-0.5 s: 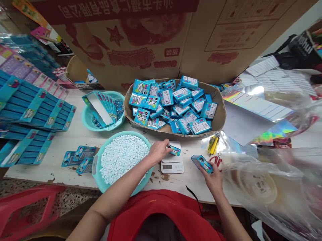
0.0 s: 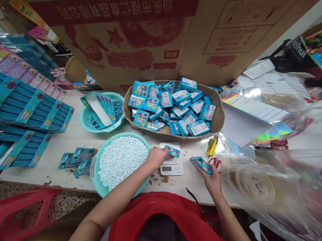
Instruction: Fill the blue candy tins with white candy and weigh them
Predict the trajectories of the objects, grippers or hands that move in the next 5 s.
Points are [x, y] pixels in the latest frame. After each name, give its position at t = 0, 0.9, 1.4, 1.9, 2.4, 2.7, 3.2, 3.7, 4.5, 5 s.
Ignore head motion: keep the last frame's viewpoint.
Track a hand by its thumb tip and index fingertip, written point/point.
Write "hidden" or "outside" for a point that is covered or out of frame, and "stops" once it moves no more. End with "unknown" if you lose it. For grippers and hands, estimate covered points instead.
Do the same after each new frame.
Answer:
blue candy tin: [172, 151] [108, 146] [79, 144] stops
blue candy tin: [201, 165] [170, 157] [170, 157] [158, 158] [131, 162] [131, 162] [132, 160] [169, 153] [163, 157] [163, 157]
blue candy tin: [207, 112] [207, 112] [207, 112] [207, 112] [207, 112] [207, 112] [207, 112] [207, 112] [210, 109] [167, 164]
right hand: [198, 166]/[204, 165] [180, 160]/[182, 154] [184, 158]/[184, 155] [155, 162]/[159, 153] [128, 166]/[130, 157] [130, 165]/[130, 157] [132, 163]/[133, 155] [168, 156]/[172, 152] [204, 110]/[212, 106] [164, 169]/[168, 155]

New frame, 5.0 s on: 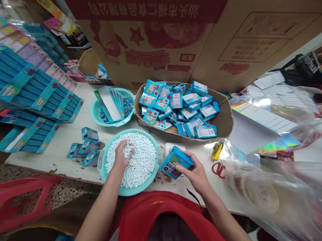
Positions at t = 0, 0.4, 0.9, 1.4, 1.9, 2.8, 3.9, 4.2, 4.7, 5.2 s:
blue candy tin: [176, 162] [184, 153] [152, 159] [138, 164] [140, 159] [140, 157] [147, 159] [148, 157] [140, 161] [139, 159]
left hand: [128, 141]/[129, 142] [124, 144]/[125, 144] [129, 143]/[129, 148] [124, 143]/[126, 148] [115, 140]/[117, 146] [120, 138]/[124, 145] [133, 142]/[131, 139] [139, 147]/[137, 148] [121, 143]/[121, 146] [119, 139]/[122, 145]
right hand: [176, 166]/[180, 154] [183, 156]/[185, 149] [155, 164]/[155, 151] [127, 178]/[139, 147] [140, 164]/[137, 156] [139, 163]/[137, 154] [147, 164]/[148, 154] [148, 163]/[149, 154] [139, 165]/[137, 158] [137, 163]/[136, 156]

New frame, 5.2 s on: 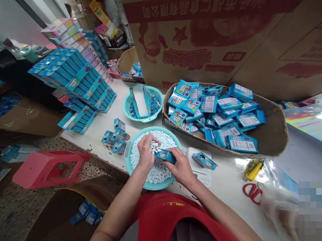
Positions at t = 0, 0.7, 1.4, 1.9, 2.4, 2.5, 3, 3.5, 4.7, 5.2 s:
blue candy tin: [204, 161] [204, 161] [204, 161] [204, 161] [204, 161] [204, 161] [204, 161] [204, 161] [189, 152] [182, 166]
blue candy tin: [166, 156] [166, 158] [161, 156] [165, 154] [186, 166] [211, 172] [239, 179] [233, 179] [208, 157] [206, 156]
left hand: [152, 133]/[153, 139] [152, 132]/[154, 138] [148, 132]/[152, 138] [152, 132]/[155, 138] [152, 136]/[152, 137] [155, 141]/[154, 139] [166, 151]/[167, 149] [161, 138]/[160, 140] [187, 156]/[186, 155] [162, 142]/[169, 149]
right hand: [164, 160]/[163, 152] [167, 159]/[165, 151] [164, 159]/[163, 151] [167, 160]/[170, 151] [193, 175]/[194, 162] [216, 178]/[218, 166] [242, 180]/[247, 179] [236, 182]/[241, 181] [211, 161]/[217, 154] [180, 169]/[181, 161]

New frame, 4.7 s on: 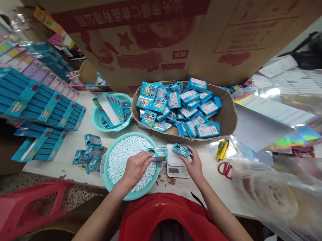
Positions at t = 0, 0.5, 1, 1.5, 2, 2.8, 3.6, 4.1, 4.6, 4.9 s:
blue candy tin: [157, 153] [154, 168] [152, 167] [212, 159] [218, 168] [219, 168] [216, 167] [208, 166] [182, 155] [183, 155]
blue candy tin: [182, 151] [181, 151] [181, 151] [181, 151] [181, 151] [181, 151] [180, 149] [180, 150] [58, 162] [73, 162]
left hand: [153, 158]/[155, 157] [128, 151]/[139, 156] [138, 154]/[141, 160] [146, 159]/[145, 161] [175, 150]/[177, 150] [157, 143]/[155, 145] [172, 148]/[177, 146] [173, 151]/[173, 151] [56, 167]/[54, 174] [76, 164]/[73, 171]
right hand: [182, 155]/[187, 147] [149, 174]/[150, 164] [146, 174]/[149, 165] [205, 166]/[212, 158] [215, 171]/[219, 164] [216, 170]/[221, 165] [214, 170]/[218, 165] [203, 167]/[210, 162] [187, 162]/[192, 154] [203, 165]/[202, 163]

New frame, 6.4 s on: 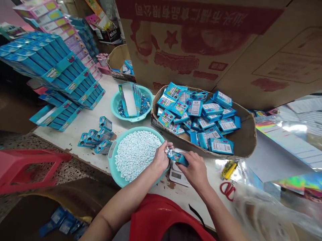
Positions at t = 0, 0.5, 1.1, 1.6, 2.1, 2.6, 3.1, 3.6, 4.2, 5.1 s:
blue candy tin: [178, 158] [189, 162] [190, 161] [190, 161] [190, 161] [190, 160] [140, 131] [79, 120] [92, 125] [92, 125]
blue candy tin: [203, 140] [203, 140] [203, 140] [204, 138] [219, 136] [252, 157] [213, 164] [189, 161] [176, 160] [151, 161]
left hand: [167, 139]/[170, 144] [167, 141]/[168, 145] [164, 142]/[165, 145] [173, 151]/[170, 151] [194, 160]/[191, 158] [188, 157]/[188, 156] [131, 136]/[131, 135] [78, 121]/[79, 123] [126, 148]/[126, 143] [137, 141]/[137, 143]
right hand: [179, 161]/[179, 155] [188, 164]/[192, 160] [198, 133]/[204, 124] [204, 137]/[206, 134] [221, 135]/[221, 134] [267, 157]/[265, 156] [218, 164]/[222, 155] [199, 150]/[183, 145] [180, 147]/[168, 150] [147, 165]/[149, 158]

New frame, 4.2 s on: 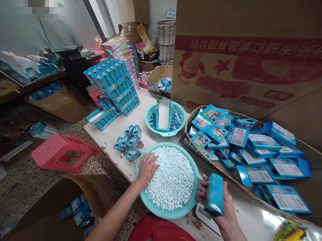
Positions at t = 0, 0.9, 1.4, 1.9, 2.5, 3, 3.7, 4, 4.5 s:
blue candy tin: [215, 194] [184, 186] [177, 181] [177, 178] [177, 180] [176, 178] [188, 180] [191, 178] [187, 178]
left hand: [156, 161]/[156, 156] [178, 161]/[174, 162] [175, 157]/[170, 154] [169, 155]/[167, 158] [173, 163]/[169, 166] [175, 161]/[170, 161] [170, 171]/[167, 170] [174, 175]/[173, 169] [168, 158]/[169, 160]
right hand: [225, 181]/[206, 179] [182, 189]/[185, 182] [174, 186]/[177, 178] [173, 184]/[175, 176] [177, 188]/[180, 181] [177, 187]/[180, 180] [188, 191]/[192, 179] [190, 185]/[193, 174] [186, 185]/[189, 177]

